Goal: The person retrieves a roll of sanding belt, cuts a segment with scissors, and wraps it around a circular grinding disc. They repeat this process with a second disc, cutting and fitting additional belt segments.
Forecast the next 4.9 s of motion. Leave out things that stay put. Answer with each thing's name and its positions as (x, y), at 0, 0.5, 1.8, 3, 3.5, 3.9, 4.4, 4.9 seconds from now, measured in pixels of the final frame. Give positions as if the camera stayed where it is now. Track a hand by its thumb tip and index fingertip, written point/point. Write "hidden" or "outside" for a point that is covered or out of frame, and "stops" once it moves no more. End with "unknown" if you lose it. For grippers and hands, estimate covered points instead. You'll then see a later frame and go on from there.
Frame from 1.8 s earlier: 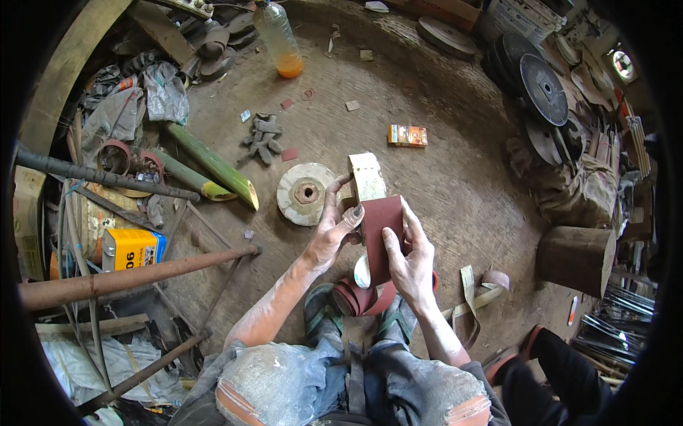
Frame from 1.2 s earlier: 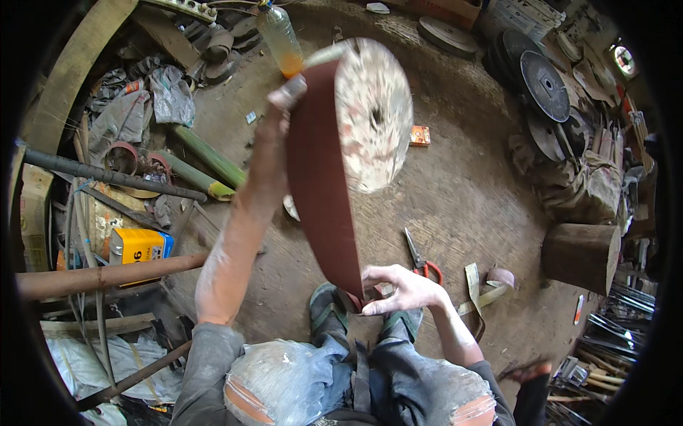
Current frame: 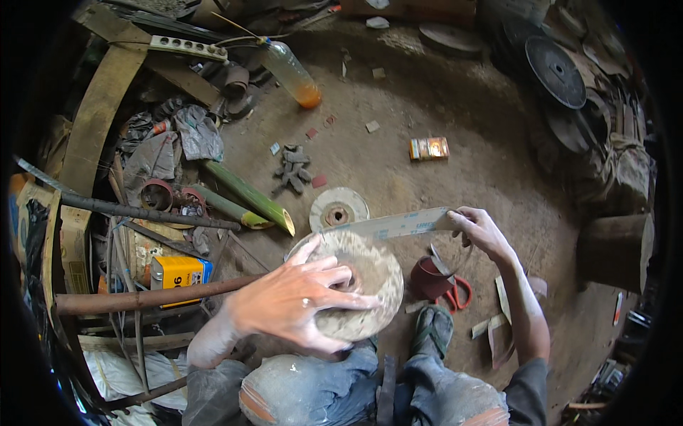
thick white grinding disc: (357, 285) (351, 197) (377, 210) (327, 292) (332, 321) stops
roll of red sanding belt: (427, 261) (409, 264) (413, 257) (425, 269) (421, 269) (418, 254) (407, 236) (419, 233)
red-handled scissors: (454, 284) (454, 284) (454, 284) (454, 284) (454, 284) (456, 278) (474, 279) (405, 273)
left hand: (336, 345)/(375, 304) (379, 228)/(352, 187) (391, 233)/(366, 197) (337, 327)/(347, 275) (392, 255)/(391, 255) (383, 232)/(381, 235) (358, 212)/(355, 217) (368, 217)/(358, 225)
right hand: (450, 218)/(448, 226) (406, 238)/(400, 229) (422, 251)/(412, 248) (427, 238)/(427, 236) (434, 221)/(434, 219) (466, 292)/(474, 272) (475, 288)/(475, 284) (413, 266)/(400, 270)

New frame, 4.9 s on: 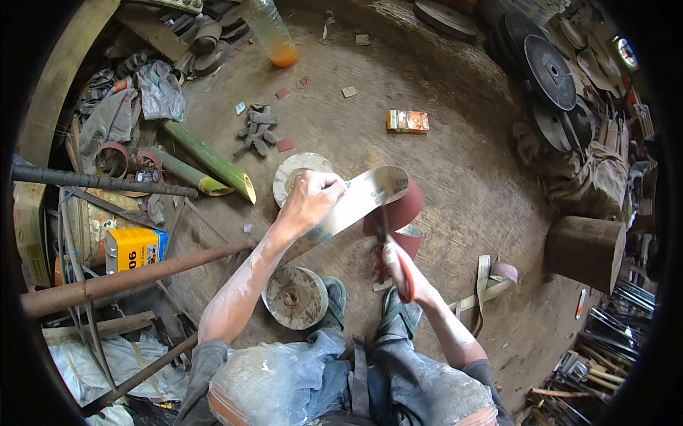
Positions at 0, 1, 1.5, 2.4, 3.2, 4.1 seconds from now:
roll of red sanding belt: (397, 208) (432, 204) (430, 204) (429, 206) (423, 204) (414, 197)
red-handled scissors: (392, 253) (404, 243) (400, 240) (398, 235) (395, 229) (458, 258)
left hand: (342, 187)/(329, 195) (364, 203)/(365, 209) (369, 217)/(367, 213) (373, 211)/(371, 210) (375, 205)/(369, 205) (369, 207)/(371, 201)
right hand: (389, 243)/(371, 246) (393, 254)/(382, 231) (385, 245)/(381, 234) (385, 242)/(378, 227) (384, 234)/(376, 220) (452, 262)/(464, 245)

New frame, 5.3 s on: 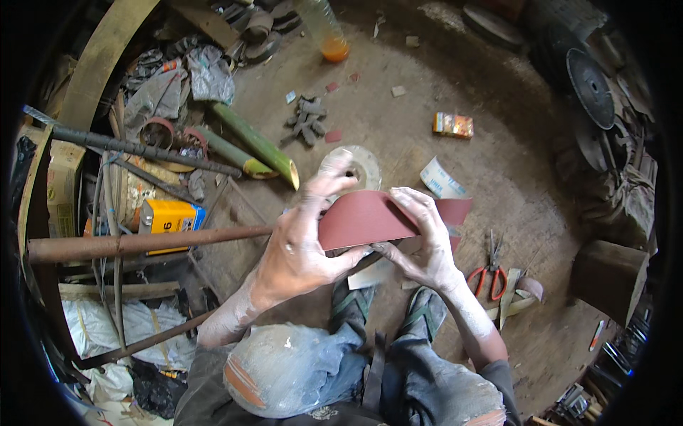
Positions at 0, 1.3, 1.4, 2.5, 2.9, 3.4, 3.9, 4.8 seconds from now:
thick white grinding disc: (344, 249) (373, 155) (376, 155) (383, 155) (380, 152) (393, 167) (401, 170) (399, 170)
wide red sanding belt segment: (366, 218) (410, 191) (413, 196) (408, 225) (406, 224) (401, 240) stops
left hand: (358, 249)/(338, 158) (373, 189)/(354, 150) (379, 193)/(357, 150) (377, 189)/(363, 153) (379, 189)/(361, 153) (391, 202)/(370, 161) (397, 206)/(378, 165) (394, 203)/(376, 166)
right hand: (380, 244)/(391, 197) (403, 219)/(426, 180) (406, 220)/(424, 183) (412, 232)/(408, 207) (411, 231)/(407, 208) (415, 214)/(424, 194) (413, 219)/(423, 198) (413, 211)/(421, 197)

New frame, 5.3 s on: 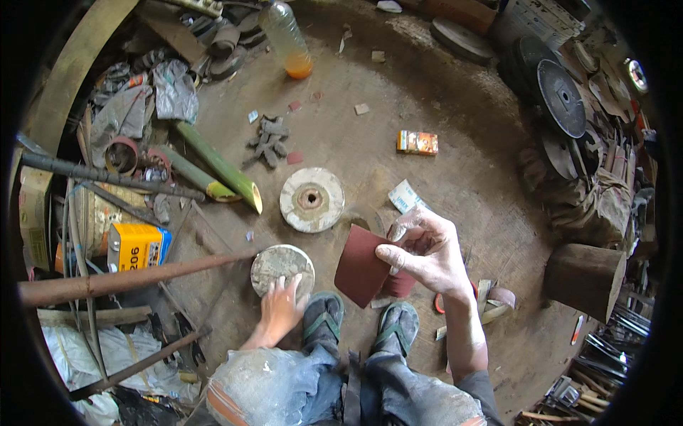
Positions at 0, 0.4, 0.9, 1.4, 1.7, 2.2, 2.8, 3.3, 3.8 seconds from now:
thick white grinding disc: (283, 272) (285, 285) stops
wide red sanding belt segment: (363, 262) (356, 276) (357, 273) (358, 279) (366, 242) (268, 99) (131, 116) (444, 3) (373, 167)
narrow sanding belt strip: hidden hidden hidden hidden hidden (545, 320) (557, 66) (477, 151) (502, 163)
left hand: (311, 295)/(303, 267) (359, 250)/(369, 245) (355, 241)/(364, 238) (361, 237)/(369, 237) (367, 195)/(376, 196) (192, 77)/(201, 72) unknown
right hand: (379, 250)/(392, 236) (364, 258)/(371, 251) (363, 251)/(367, 240) (369, 254)/(367, 236) (384, 239)/(382, 218) (589, 354)/(588, 346) unknown

